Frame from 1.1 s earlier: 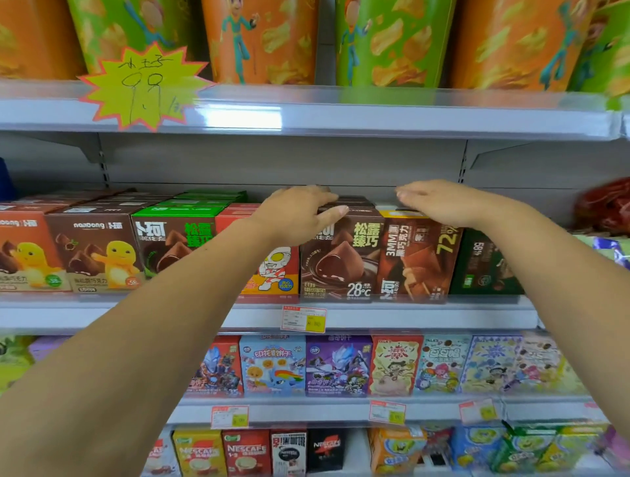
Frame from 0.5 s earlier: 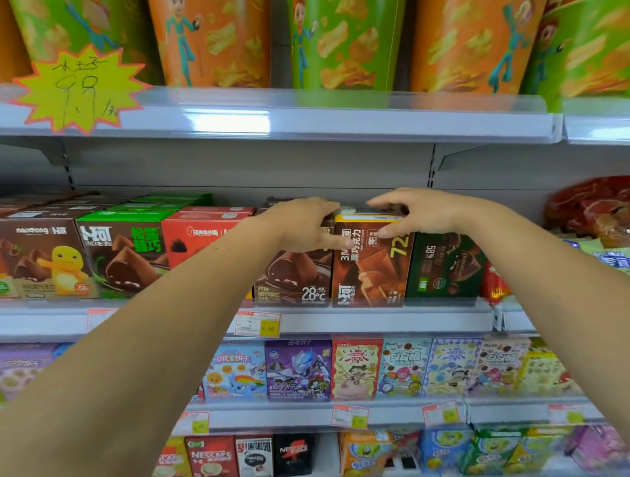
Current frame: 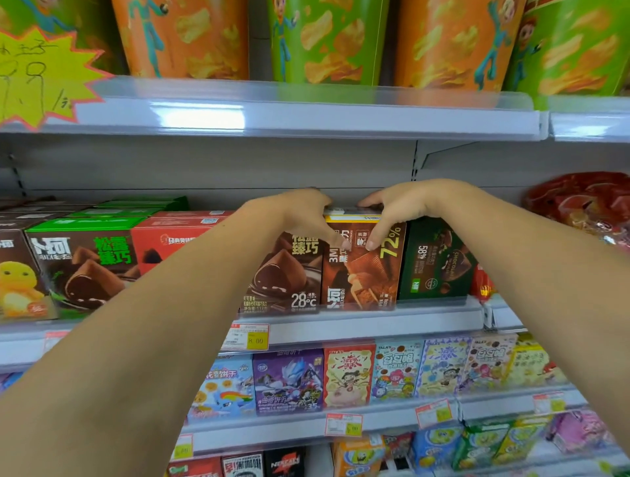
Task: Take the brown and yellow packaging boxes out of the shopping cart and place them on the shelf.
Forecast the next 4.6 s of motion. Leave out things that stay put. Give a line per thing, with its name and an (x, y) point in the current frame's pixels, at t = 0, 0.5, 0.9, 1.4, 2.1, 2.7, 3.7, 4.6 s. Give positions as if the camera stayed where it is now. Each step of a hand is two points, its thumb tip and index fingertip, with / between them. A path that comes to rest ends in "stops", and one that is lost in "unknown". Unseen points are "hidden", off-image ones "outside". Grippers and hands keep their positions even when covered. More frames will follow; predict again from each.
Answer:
brown and yellow 72% chocolate box: (362, 264) (362, 267) (378, 267) stops
dark green 58% chocolate box: (439, 258) (439, 258) (439, 258) (443, 257) (426, 259) (430, 259) (452, 259) (433, 266)
left hand: (353, 248)/(332, 219) (367, 236)/(343, 200) (442, 229)/(403, 194) (448, 232)/(408, 206) (417, 191)/(397, 193) (427, 196)/(405, 201) (406, 218)/(390, 201) (183, 269)/(177, 222)
right hand: (366, 248)/(357, 213) (375, 218)/(375, 196) (462, 216)/(451, 192) (456, 222)/(440, 204) (445, 183)/(435, 188) (441, 186)/(427, 192) (459, 209)/(440, 199) (297, 272)/(300, 223)

